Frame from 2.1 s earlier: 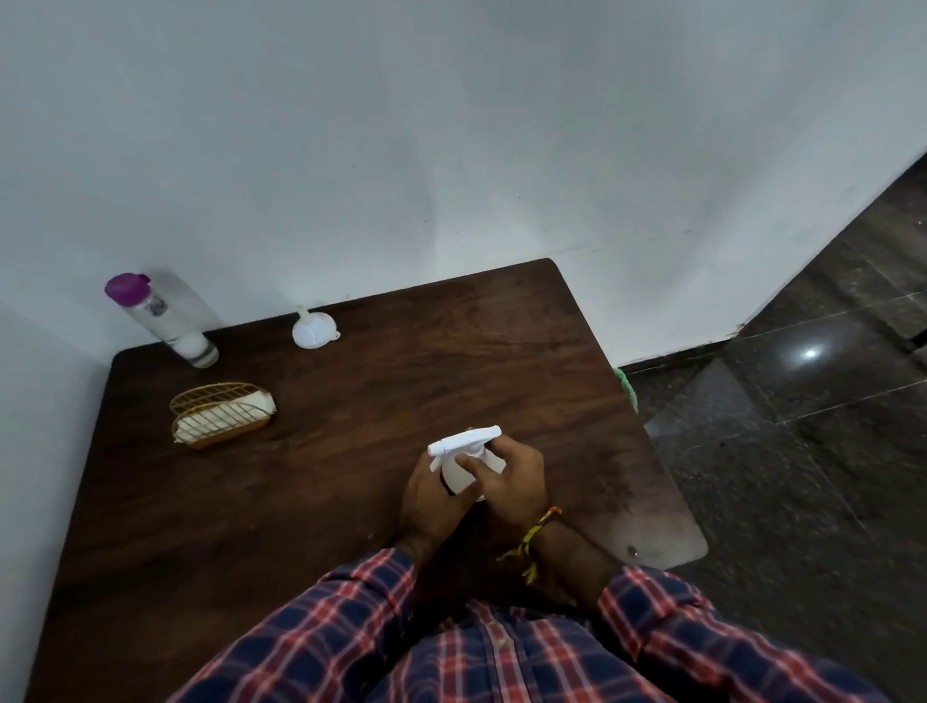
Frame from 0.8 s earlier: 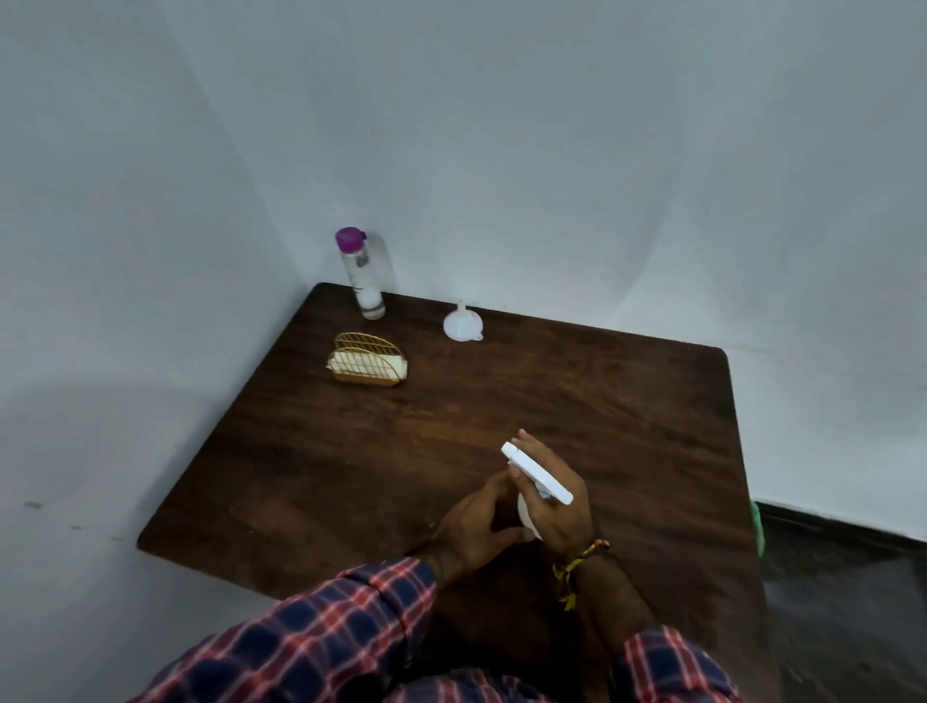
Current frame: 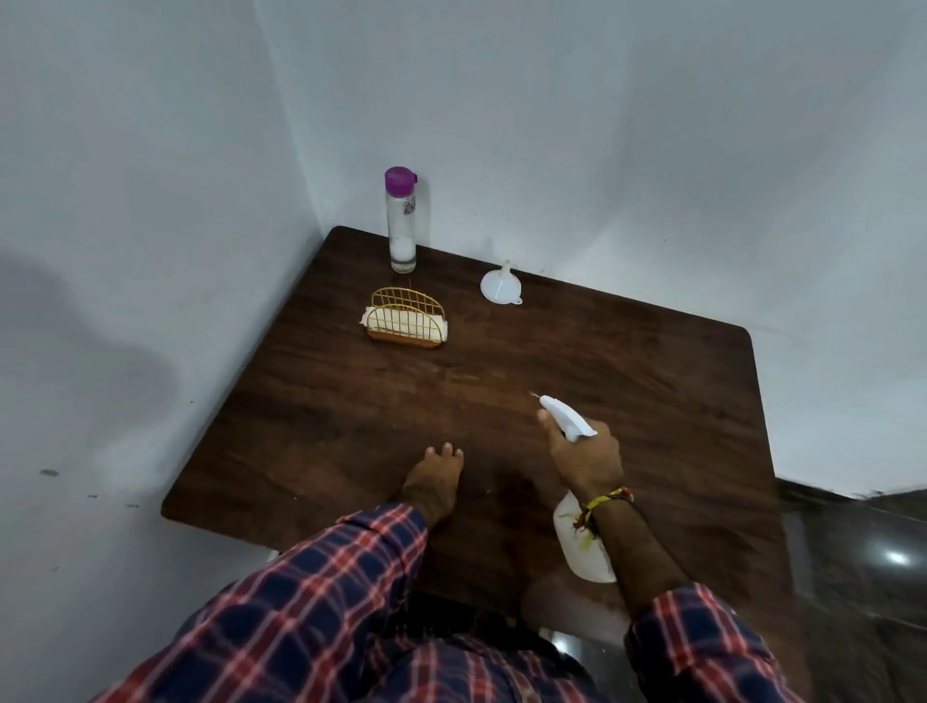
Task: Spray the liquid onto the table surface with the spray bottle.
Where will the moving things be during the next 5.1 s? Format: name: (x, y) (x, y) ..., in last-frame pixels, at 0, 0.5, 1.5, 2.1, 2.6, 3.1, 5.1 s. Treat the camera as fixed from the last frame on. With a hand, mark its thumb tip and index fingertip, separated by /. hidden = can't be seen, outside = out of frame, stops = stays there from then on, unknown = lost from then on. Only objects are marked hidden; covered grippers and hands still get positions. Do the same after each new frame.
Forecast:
white spray bottle with trigger nozzle: (579, 500) (598, 567) (696, 549) (743, 558) (753, 608) (708, 600) (628, 299)
left hand: (444, 485)/(454, 443) (446, 487)/(455, 446) (528, 478)/(521, 442) (562, 479)/(555, 440) (567, 476)/(563, 440) (555, 478)/(550, 443) (554, 416)/(532, 417)
right hand: (541, 411)/(556, 425) (533, 486)/(547, 490) (662, 456)/(672, 473) (713, 460)/(725, 479) (688, 511)/(708, 523) (666, 500)/(683, 506) (617, 268)/(629, 255)

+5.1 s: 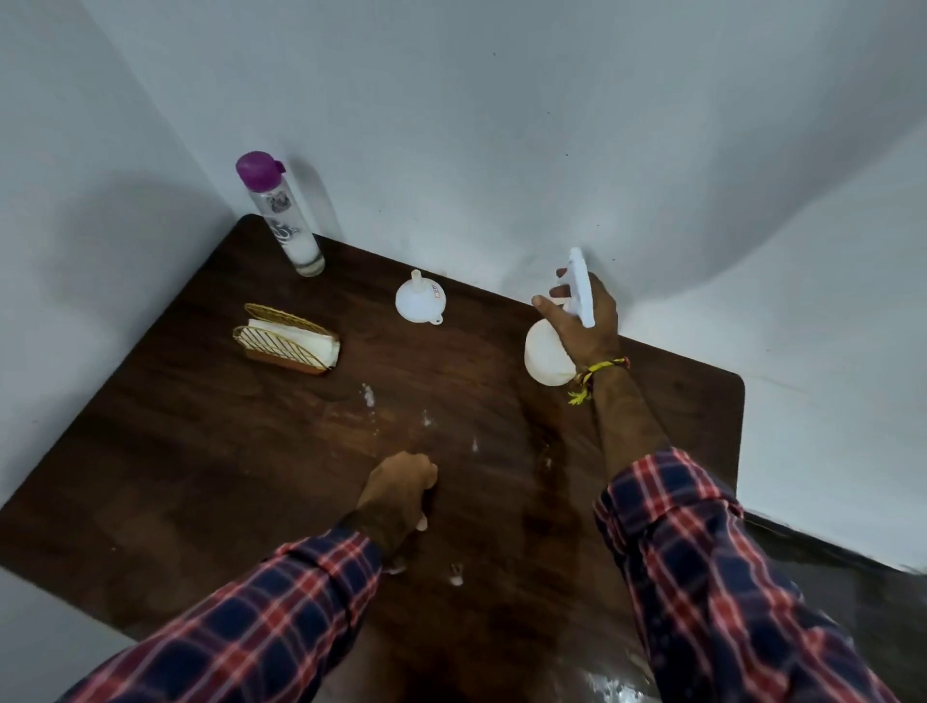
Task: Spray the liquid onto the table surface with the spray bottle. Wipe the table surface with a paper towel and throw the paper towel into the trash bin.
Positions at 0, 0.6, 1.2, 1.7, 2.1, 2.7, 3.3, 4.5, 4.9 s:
white paper towel: hidden hidden hidden hidden hidden (282, 336) (259, 329) (401, 401) (399, 381)
left hand: (441, 480)/(423, 473) (417, 522)/(427, 463) (417, 520)/(424, 460) (422, 522)/(428, 457) (267, 483)/(261, 428) (240, 497)/(238, 413) (239, 496)/(235, 412) (298, 473)/(291, 422) (285, 474)/(284, 424)
right hand: (533, 299)/(559, 279) (569, 310)/(598, 293) (586, 313)/(588, 289) (568, 439)/(584, 411) (387, 454)/(391, 450) (309, 336)/(326, 338) (293, 318)/(297, 320) (418, 407)/(434, 387) (362, 393)/(395, 375)

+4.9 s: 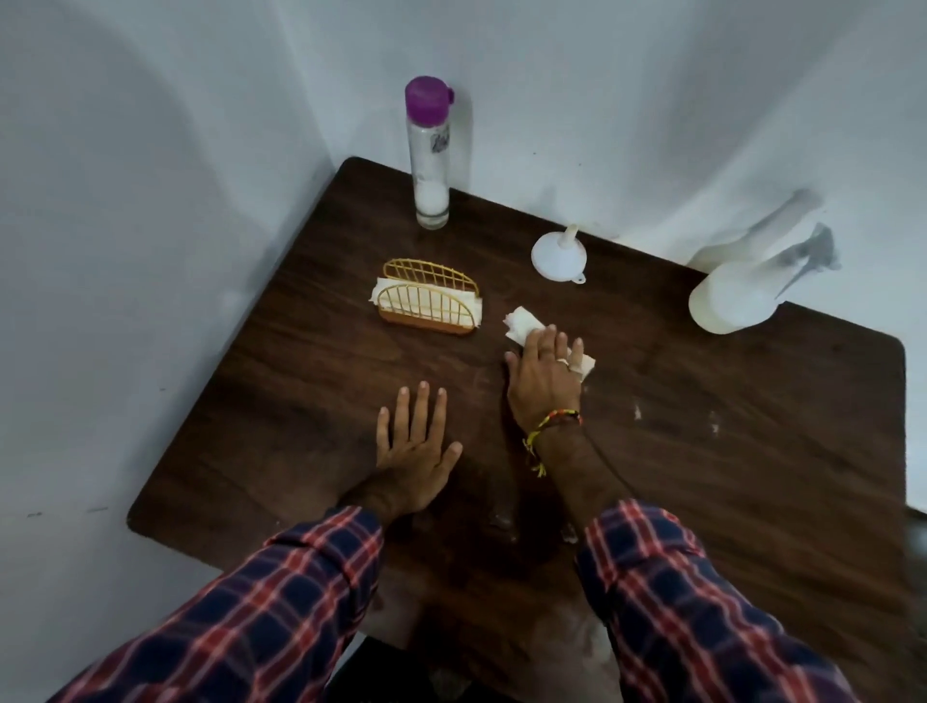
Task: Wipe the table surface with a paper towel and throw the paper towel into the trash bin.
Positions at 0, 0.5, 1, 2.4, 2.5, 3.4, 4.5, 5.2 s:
white paper towel: (549, 344) (517, 380) (532, 427) (529, 554) (572, 541) (647, 414) (719, 454) (612, 534)
left hand: (456, 443)/(436, 391) (456, 437)/(439, 388) (451, 435)/(439, 393) (457, 538)/(420, 497) (462, 540)/(423, 497) (517, 440)/(507, 400) (548, 464)/(531, 425) (541, 495)/(534, 450)
right hand: (512, 357)/(539, 337) (480, 407)/(506, 369) (499, 451)/(523, 412) (489, 608)/(507, 546) (529, 570)/(557, 522) (596, 403)/(639, 395) (679, 460)/(706, 435) (576, 566)/(593, 519)

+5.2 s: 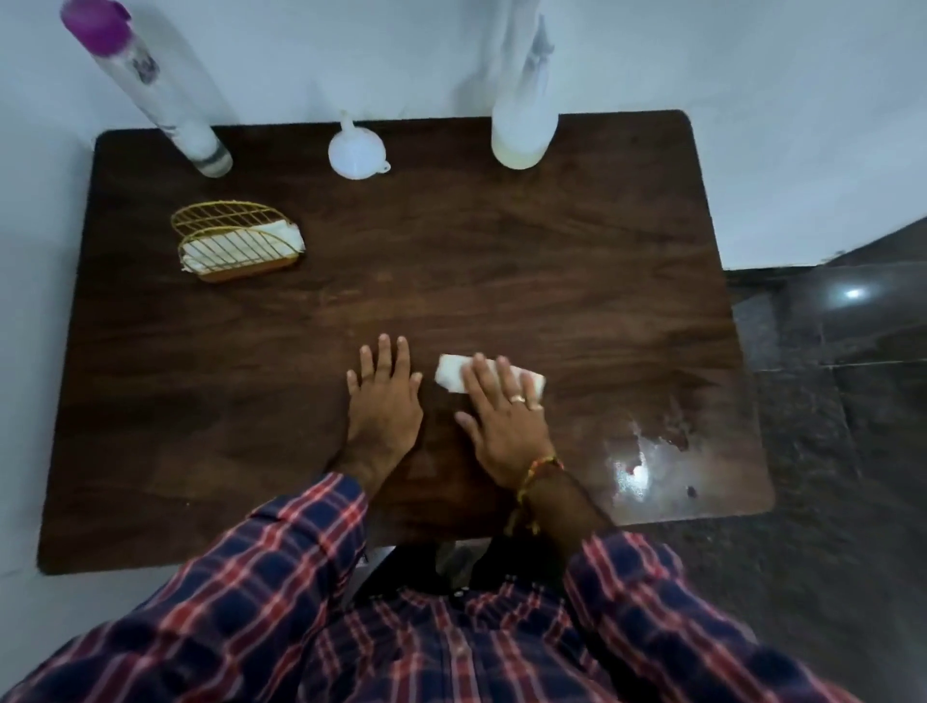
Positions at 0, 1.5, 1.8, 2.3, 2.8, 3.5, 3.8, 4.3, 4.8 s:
white paper towel: (490, 378) (597, 363) (469, 329) (528, 280) (407, 346) (423, 398) (427, 438) (454, 439) (673, 370)
left hand: (415, 374)/(399, 340) (446, 378)/(436, 339) (419, 362)/(406, 327) (371, 375)/(353, 345) (271, 400)/(255, 373) (303, 430)/(289, 398) (358, 429)/(352, 392) (391, 420)/(389, 380) (583, 370)/(581, 316)
right hand: (466, 417)/(474, 375) (558, 373)/(588, 353) (438, 360)/(456, 319) (489, 293)/(515, 263) (380, 383)/(393, 348) (403, 436)/(405, 395) (442, 449)/(445, 419) (485, 441)/(495, 442) (706, 361)/(707, 362)

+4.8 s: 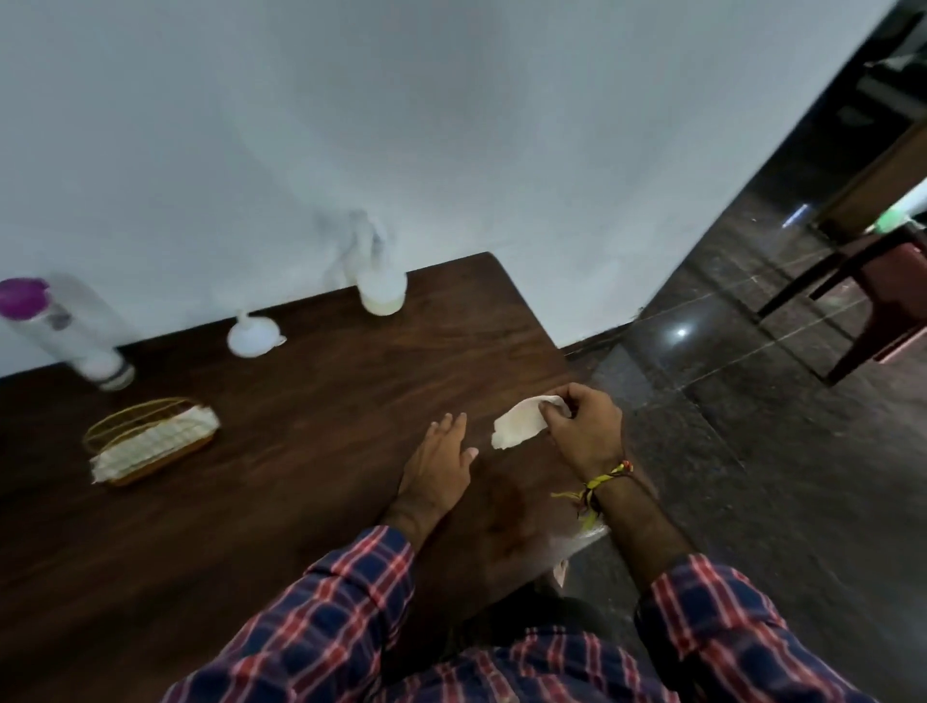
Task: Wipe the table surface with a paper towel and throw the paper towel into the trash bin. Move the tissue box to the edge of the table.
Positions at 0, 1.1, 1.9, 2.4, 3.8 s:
white paper towel: (527, 419) (560, 328) hidden hidden hidden
gold wire tissue holder: (152, 441) (152, 441) (152, 441) (152, 441) (105, 453)
left hand: (473, 444)/(459, 406) (551, 348)/(530, 332) (552, 345)/(534, 331) (323, 491)/(314, 476) (230, 544)/(135, 530)
right hand: (543, 405)/(544, 405) (566, 323)/(563, 325) (581, 337)/(578, 333) (431, 414)/(436, 418) (139, 469)/(138, 411)

